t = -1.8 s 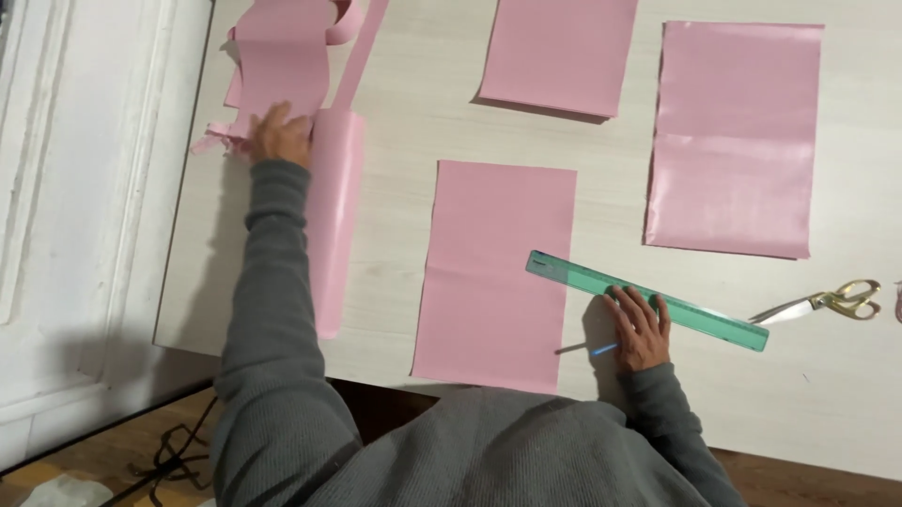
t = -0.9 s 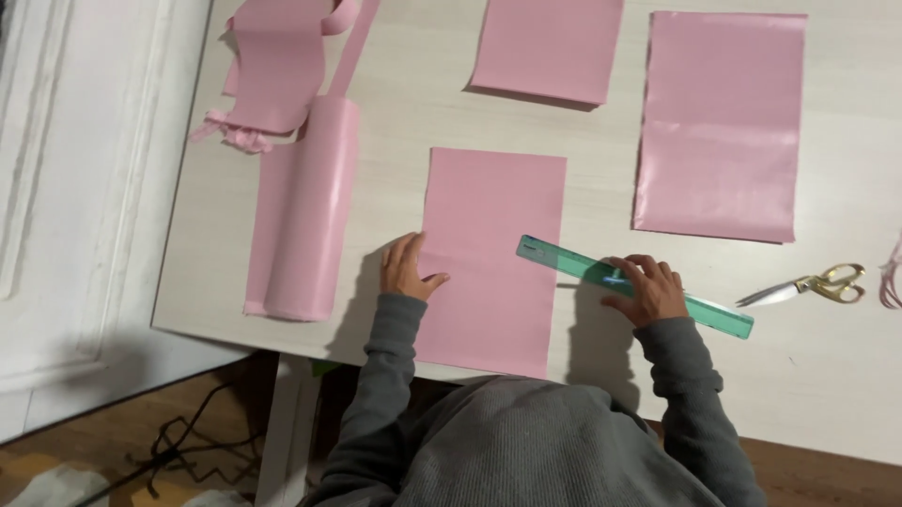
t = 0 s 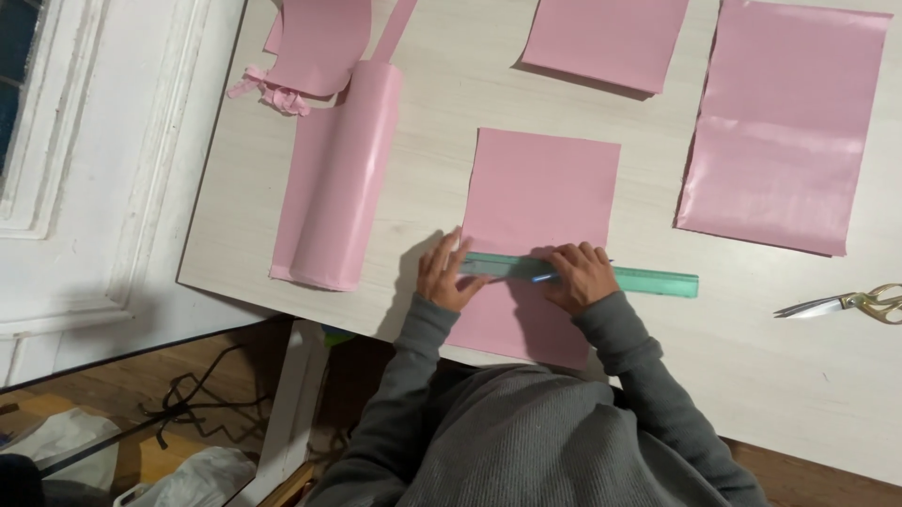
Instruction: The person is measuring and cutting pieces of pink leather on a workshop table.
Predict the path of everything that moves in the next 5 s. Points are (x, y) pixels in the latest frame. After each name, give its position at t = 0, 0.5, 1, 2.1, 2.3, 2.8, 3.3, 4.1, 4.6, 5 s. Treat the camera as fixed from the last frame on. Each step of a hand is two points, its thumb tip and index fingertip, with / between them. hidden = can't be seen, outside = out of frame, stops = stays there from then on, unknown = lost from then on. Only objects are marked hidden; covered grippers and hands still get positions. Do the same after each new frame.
blue pen: (547, 277) (604, 281) (656, 304) (652, 300) (651, 299) (650, 299) (638, 288) (605, 267) (602, 273) (638, 284)
narrow pink leather sheet: (321, 42) (321, 42) (321, 42) (321, 42) (321, 42) (321, 42) (321, 42) (321, 42) (321, 5) (390, 40)
left hand: (490, 281)/(464, 237) (505, 309)/(491, 265) (504, 310)/(491, 265) (503, 309)/(490, 264) (503, 309)/(490, 265) (503, 309)/(490, 264) (502, 308)/(488, 263) (442, 221)/(418, 197) (309, 67)/(314, 62) (415, 106)/(419, 82)
right hand: (548, 290)/(552, 256) (587, 290)/(602, 255) (641, 294)/(654, 269) (647, 289)/(653, 264) (645, 289)/(653, 264) (645, 289)/(652, 263) (619, 291)/(632, 261) (598, 289)/(611, 263) (598, 289)/(611, 269) (623, 301)/(638, 278)

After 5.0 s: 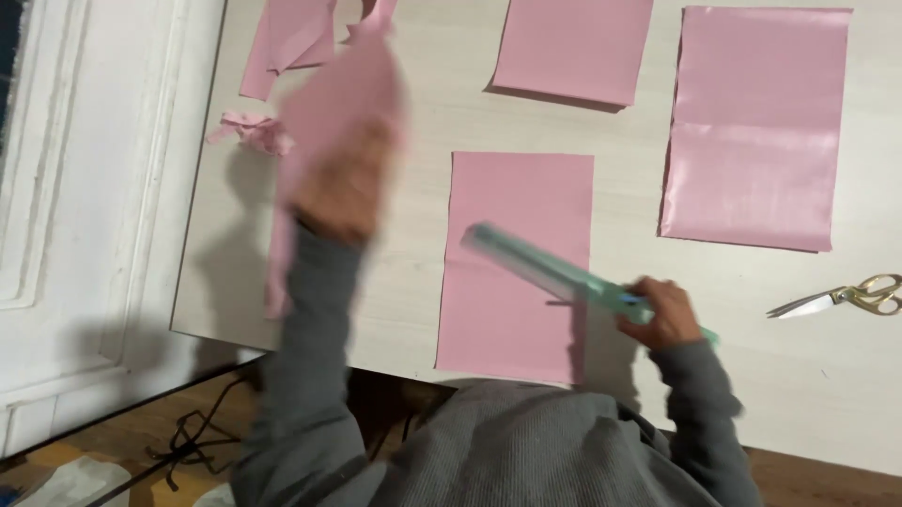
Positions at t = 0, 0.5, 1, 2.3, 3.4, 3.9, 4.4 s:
green transparent ruler: (588, 286) (576, 279) (483, 285) stops
blue pen: (634, 300) (635, 292) (538, 285) (616, 294) (656, 290) (651, 294) (617, 350)
narrow pink leather sheet: (342, 120) (514, 247) (520, 248) (569, 246) stops
left hand: (384, 160)/(386, 139) (561, 355)/(561, 331) (510, 331)/(500, 292) (519, 356)/(507, 297) (518, 354)/(505, 296) (518, 355)/(505, 297) (516, 354)/(512, 305)
right hand: (621, 318)/(633, 294) (610, 313)/(619, 282) (519, 311)/(527, 259) (587, 335)/(618, 252) (622, 283)/(632, 278) (612, 284)/(629, 283) (609, 309)/(608, 291)

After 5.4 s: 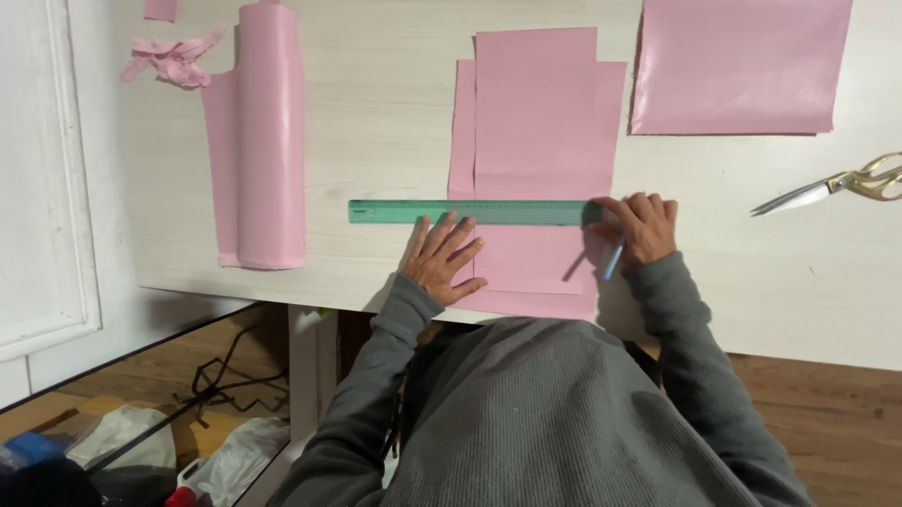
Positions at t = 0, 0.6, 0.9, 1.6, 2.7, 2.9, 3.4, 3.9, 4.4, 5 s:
green transparent ruler: (476, 213) (472, 214) (472, 213) (470, 214) (710, 188) (675, 198) (657, 189) stops
blue pen: (615, 258) (609, 259) (611, 259) (609, 258) (778, 355) (730, 347) (714, 285) (670, 283) (681, 281) (693, 279)
wide pink leather sheet: (531, 193) (531, 193) (531, 193) (531, 193) (516, 205) (483, 205) (497, 161) outside outside outside
narrow pink leather sheet: (533, 163) (533, 163) (533, 163) (533, 163) (514, 183) (483, 183) (492, 143) outside outside outside
left hand: (485, 285)/(479, 241) (485, 285)/(480, 241) (485, 285)/(480, 241) (483, 286)/(478, 241) (485, 210)/(437, 164) (456, 211)/(404, 154) (454, 144)/(454, 104) outside outside (684, 21)/outside
right hand: (598, 227)/(603, 201) (585, 229)/(594, 201) (583, 231)/(598, 201) (580, 234)/(601, 205) (755, 312)/(741, 317) (723, 316)/(711, 320) (709, 241)/(717, 241) (676, 235)/(693, 226) (603, 288)/(615, 282) (697, 240)/(696, 228)

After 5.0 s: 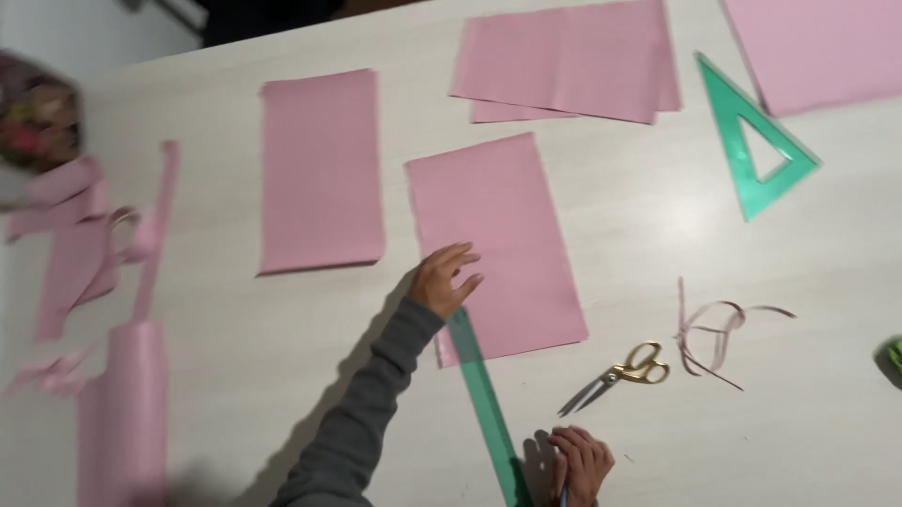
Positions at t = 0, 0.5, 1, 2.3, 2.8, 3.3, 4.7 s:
green transparent ruler: (488, 411) (506, 427) outside (526, 485) (558, 455) (559, 489) (559, 489)
blue pen: (564, 493) (517, 428) (539, 473) (552, 462) (584, 457) (485, 403) (540, 355)
glossy creased pink leather sheet: (496, 246) (504, 256) (468, 357) (385, 399) (353, 431) outside (322, 465)
stack of wide pink leather sheets: hidden hidden hidden (377, 425) (332, 403) (327, 423) (414, 392)
long pink leather sheets: (321, 169) (321, 169) (321, 169) (321, 169) (321, 169) (321, 169) (324, 200)
left hand: (481, 276)/(477, 256) (472, 366)/(462, 305) (421, 481)/(416, 403) (302, 364)/(319, 358) (272, 430)/(278, 426) outside (325, 254)/(312, 257)
right hand: (559, 447)/(555, 435) (511, 441)/(528, 407) (536, 499)/(547, 477) (537, 493)/(553, 452) (558, 454)/(597, 443) (476, 420)/(501, 420) (519, 364)/(540, 356)

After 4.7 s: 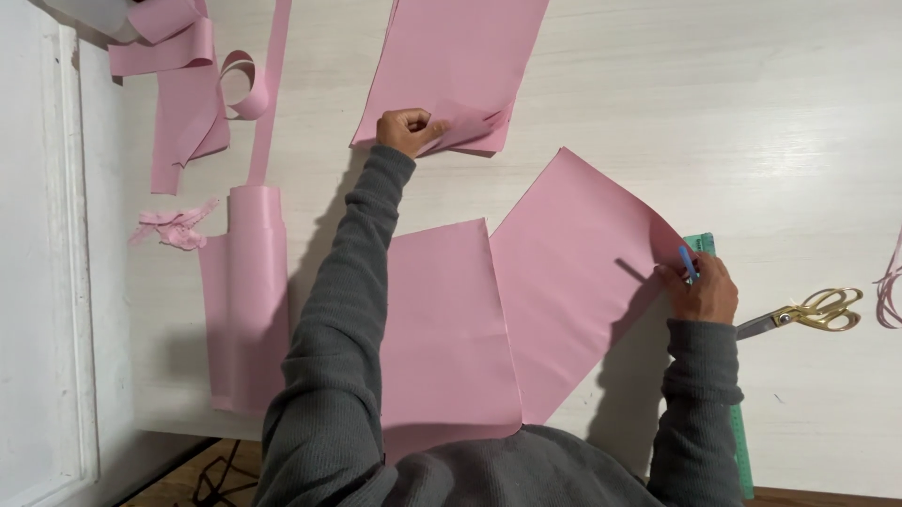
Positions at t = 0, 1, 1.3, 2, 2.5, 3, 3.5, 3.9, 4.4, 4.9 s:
blue pen: (686, 262) (678, 266) (684, 258) (669, 282) (610, 297) (631, 333) (620, 334) (612, 336) (609, 339) (630, 362)
glossy creased pink leather sheet: (430, 341) (430, 341) (430, 341) (436, 360) (440, 367) (508, 346) (518, 336) stops
stack of wide pink leather sheets: (578, 282) (576, 281) (573, 293) (558, 322) (530, 366) (576, 371) (588, 366) hidden hidden hidden
long pink leather sheets: (451, 63) (439, 65) (394, 198) stops
left hand: (447, 129)/(431, 132) (458, 164)/(466, 153) (453, 222)/(447, 198) (392, 391)/(345, 356) (372, 378)/(349, 341) (442, 354)/(417, 327) (463, 369)/(430, 337) (470, 376)/(442, 344) stops
right hand: (659, 269)/(683, 263) (657, 267)/(677, 264) (661, 258)/(683, 258) (643, 315)/(656, 296) (594, 328)/(600, 316) (601, 347)/(609, 331) (592, 353)/(607, 345) (592, 349)/(603, 348) (591, 350)/(601, 354) (594, 385)/(609, 378)

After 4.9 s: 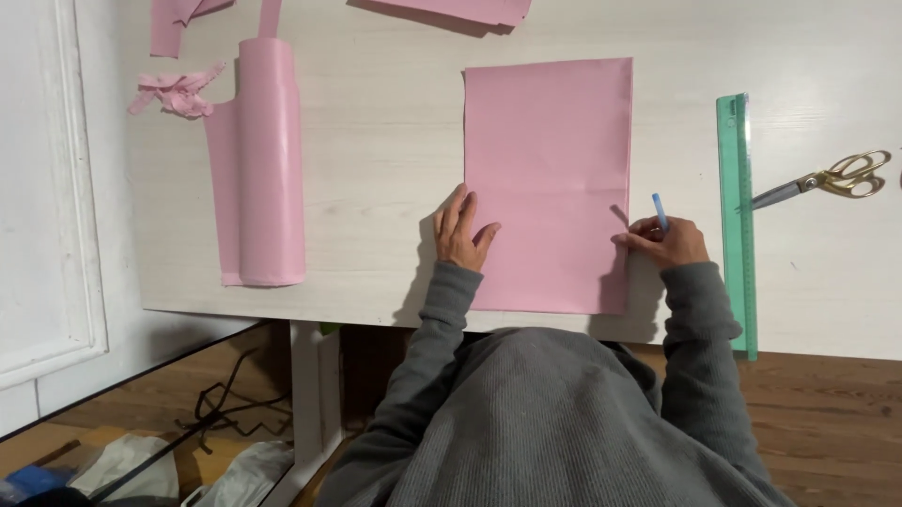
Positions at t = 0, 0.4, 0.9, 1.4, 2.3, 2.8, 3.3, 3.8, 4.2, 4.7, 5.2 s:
green transparent ruler: (737, 224) (737, 224) (723, 221) (526, 225) (458, 203) (442, 206) (449, 173) (441, 128) (440, 122) stops
blue pen: (660, 214) (737, 224) (760, 236) (539, 212) (616, 211) (614, 212) (612, 215) (614, 214) (613, 217) (623, 225) (628, 126)
left hand: (498, 225)/(471, 195) (497, 223)/(470, 193) (491, 225)/(466, 195) (483, 238)/(483, 206) (415, 224)/(416, 200) (401, 226)/(402, 201) (402, 191)/(406, 172) (457, 162)/(460, 137) (458, 154)/(455, 129) stops
right hand: (622, 238)/(636, 235) (691, 234)/(725, 231) (724, 253)/(744, 253) (545, 234)/(543, 214) (584, 236)/(615, 192) (584, 238)/(614, 197) (581, 239)/(612, 199) (583, 235)/(613, 192) (582, 235)/(612, 191) (607, 216)/(623, 193) (583, 128)/(595, 122)

